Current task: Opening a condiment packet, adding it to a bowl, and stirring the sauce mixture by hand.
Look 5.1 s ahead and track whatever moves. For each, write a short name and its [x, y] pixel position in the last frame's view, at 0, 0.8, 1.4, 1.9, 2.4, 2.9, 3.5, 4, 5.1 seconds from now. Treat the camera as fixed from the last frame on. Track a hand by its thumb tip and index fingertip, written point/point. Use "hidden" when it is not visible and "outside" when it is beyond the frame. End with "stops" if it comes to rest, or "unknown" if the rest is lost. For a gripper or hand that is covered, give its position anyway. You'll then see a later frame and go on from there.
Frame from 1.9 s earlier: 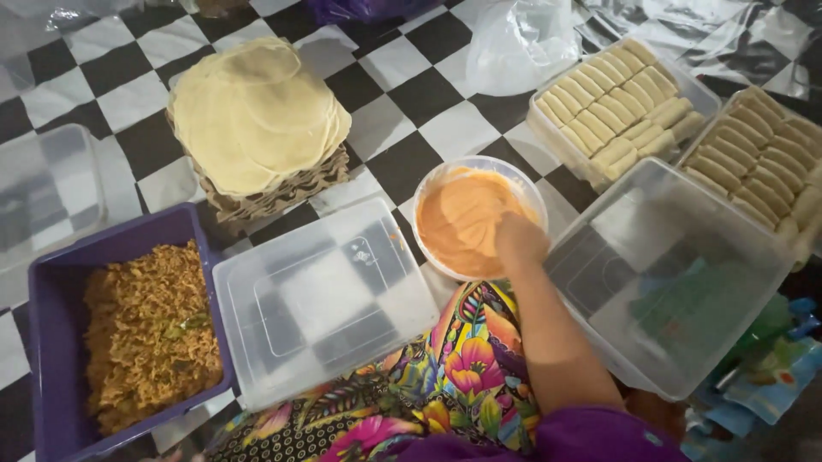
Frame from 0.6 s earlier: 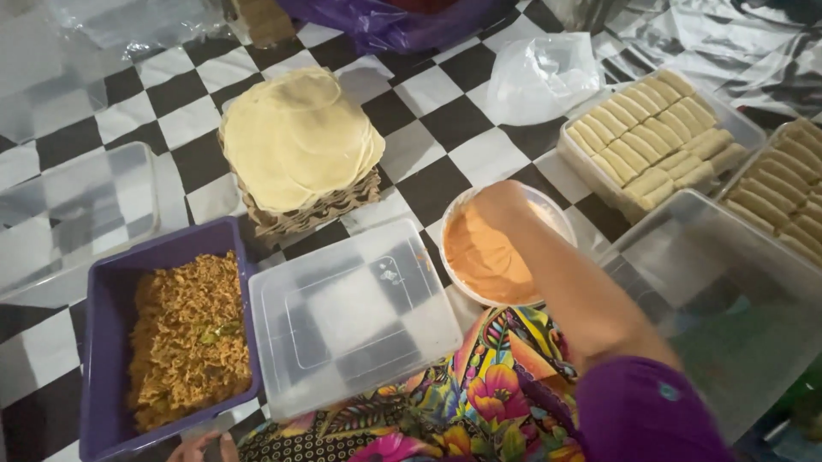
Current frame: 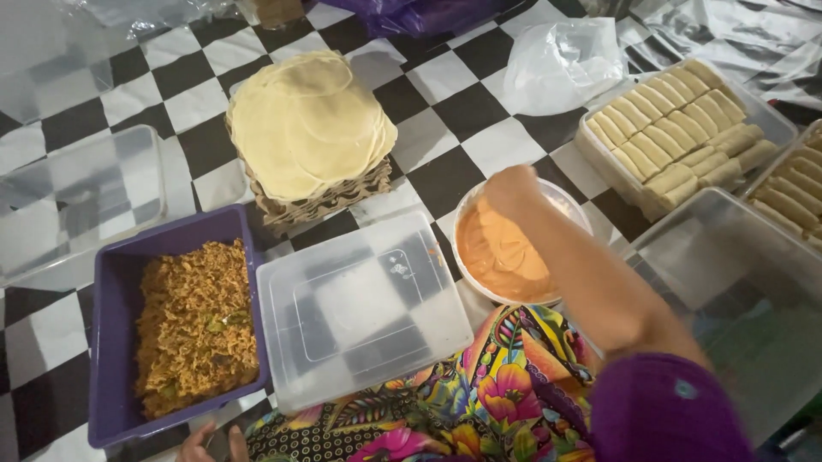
metal spoon: hidden hidden hidden hidden [521, 209] hidden hidden hidden [546, 238]
left hand: [233, 430]/[208, 428] [230, 426]/[208, 427] [231, 428]/[214, 428] [231, 432]/[219, 429] [226, 427]/[213, 424] [220, 430]/[209, 425] [214, 433]/[208, 433] [216, 430]/[210, 429] [305, 287]/[292, 275]
right hand: [500, 198]/[505, 199] [489, 243]/[488, 222] [489, 241]/[489, 227] [495, 200]/[497, 201] [549, 203]/[559, 207] [546, 267]/[540, 259] [542, 265]/[551, 268] [536, 266]/[547, 267] [580, 235]/[588, 246]

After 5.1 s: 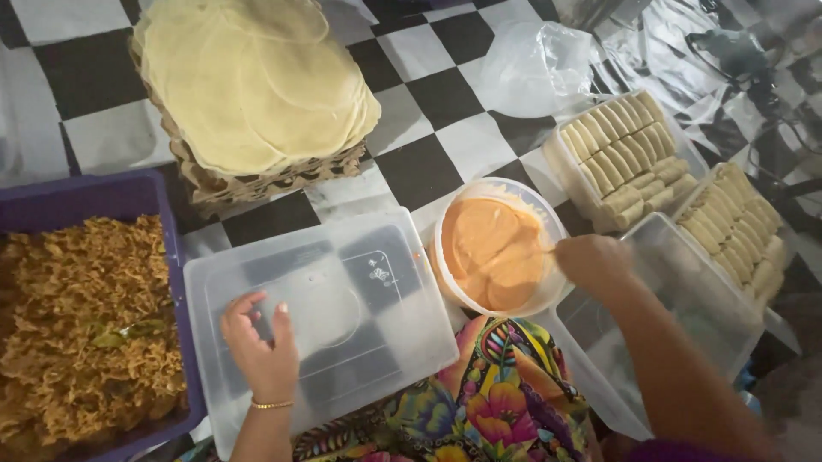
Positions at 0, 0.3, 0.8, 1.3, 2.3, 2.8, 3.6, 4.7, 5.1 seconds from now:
round plastic tub of orange sauce: [497, 248] [497, 248] [486, 246] [482, 197] [499, 223] [520, 241] stops
metal spoon: [533, 254] [537, 221] [509, 199] [519, 198] [540, 196] hidden hidden hidden hidden
left hand: [283, 312]/[265, 297] [284, 314]/[266, 299] [279, 311]/[264, 298] [288, 306]/[272, 291] [483, 196]/[434, 222] [382, 290]/[361, 271] [242, 320]/[233, 315] stops
right hand: [569, 256]/[572, 267] [558, 225]/[558, 226] [525, 200]/[529, 202] [506, 150]/[507, 151] [565, 204]/[559, 206] [510, 256]/[506, 256] [515, 265]/[517, 266] [518, 237]/[519, 236] [516, 245]/[510, 243]

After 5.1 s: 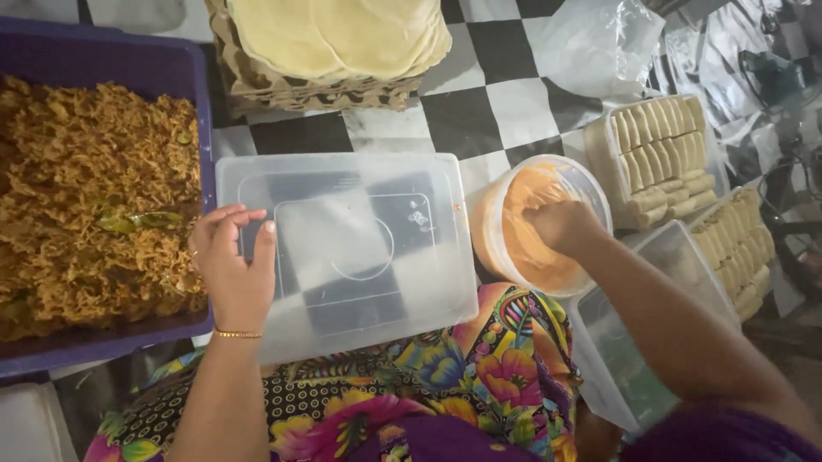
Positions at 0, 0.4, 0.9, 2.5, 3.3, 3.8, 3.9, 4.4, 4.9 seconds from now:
right hand: [534, 222]/[527, 219] [526, 203]/[529, 208] [540, 229]/[545, 233] [578, 278]/[583, 278] [586, 251]/[591, 257] [552, 259]/[550, 251] [559, 251]/[559, 246] [549, 253]/[553, 254] [544, 250]/[553, 254]

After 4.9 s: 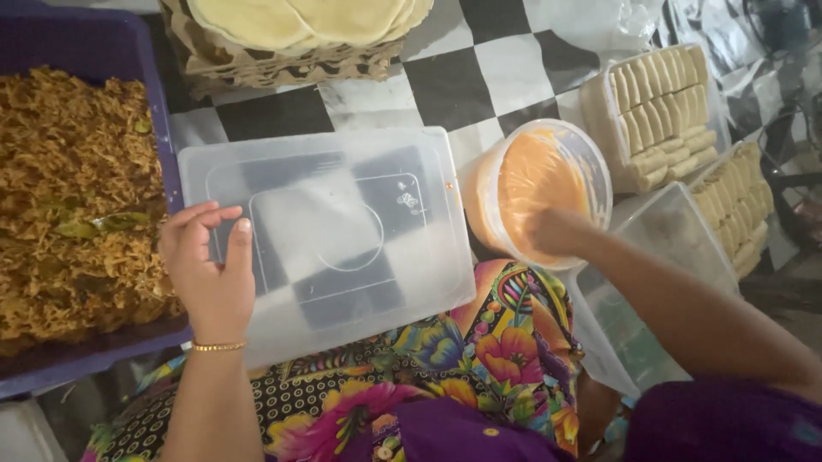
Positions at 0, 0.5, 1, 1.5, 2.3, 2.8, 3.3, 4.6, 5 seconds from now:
round plastic tub of orange sauce: [539, 194] [539, 194] [539, 194] [538, 184] [527, 139] [527, 139] [527, 139] [557, 144] [556, 150]
metal spoon: hidden hidden [573, 206] hidden hidden hidden hidden [547, 172] [590, 157]
left hand: [244, 221]/[240, 215] [241, 224]/[236, 219] [240, 229]/[232, 215] [249, 230]/[242, 216] [248, 222]/[239, 209] [244, 223]/[238, 208] [247, 220]/[239, 206] [375, 257]/[373, 236] [491, 194]/[460, 176]
right hand: [534, 230]/[543, 234] [519, 190]/[522, 193] [595, 205]/[589, 208] [588, 153]/[594, 152] [522, 184]/[524, 179] [507, 168]/[508, 163] [505, 126]/[510, 124] [575, 182]/[568, 187] [602, 182]/[588, 184]

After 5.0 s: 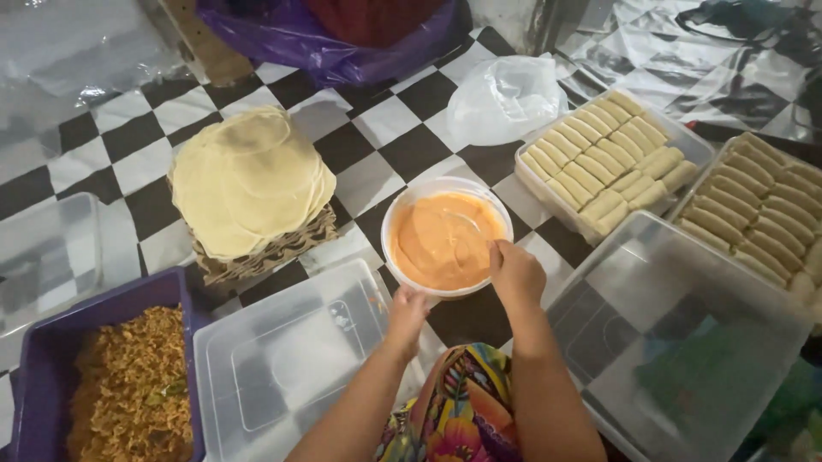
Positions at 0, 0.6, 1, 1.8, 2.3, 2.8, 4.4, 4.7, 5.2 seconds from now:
round plastic tub of orange sauce: [447, 237] [473, 255] [473, 257] [451, 276] [441, 285] stops
metal spoon: [475, 230] [489, 234] [499, 221] [479, 242] [484, 310] [486, 272] [398, 319] [398, 319] [496, 281]
left hand: [422, 291]/[405, 284] [439, 291]/[442, 286] [373, 351]/[380, 339] [437, 287]/[402, 273] [205, 382]/[196, 369] [204, 379]/[195, 369] [212, 373]/[195, 368] [222, 371]/[201, 367] [223, 372]/[202, 367]
right hand: [495, 246]/[495, 250] [510, 249]/[509, 244] [523, 225]/[527, 225] [498, 242]/[507, 244] [497, 310]/[506, 308] [492, 290]/[508, 276] unknown

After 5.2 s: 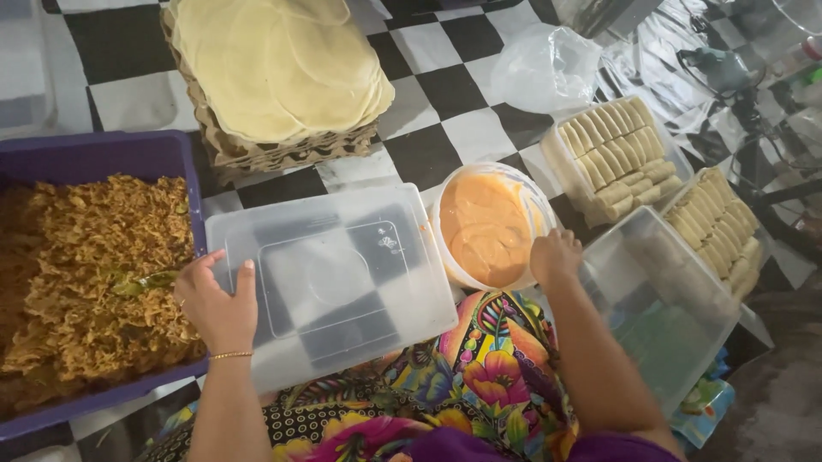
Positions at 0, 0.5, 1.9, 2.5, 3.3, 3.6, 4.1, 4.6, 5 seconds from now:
metal spoon: [528, 234] [509, 253] [503, 273] [511, 232] [508, 270] [511, 277] [511, 217] [502, 224] [505, 255]
right hand: [542, 252]/[542, 254] [521, 256]/[522, 258] [515, 265]/[522, 267] [512, 231]/[515, 233] [514, 272]/[515, 271] [535, 269]/[529, 274] [529, 235]/[533, 240] [521, 229]/[520, 230] [513, 253]/[521, 245]

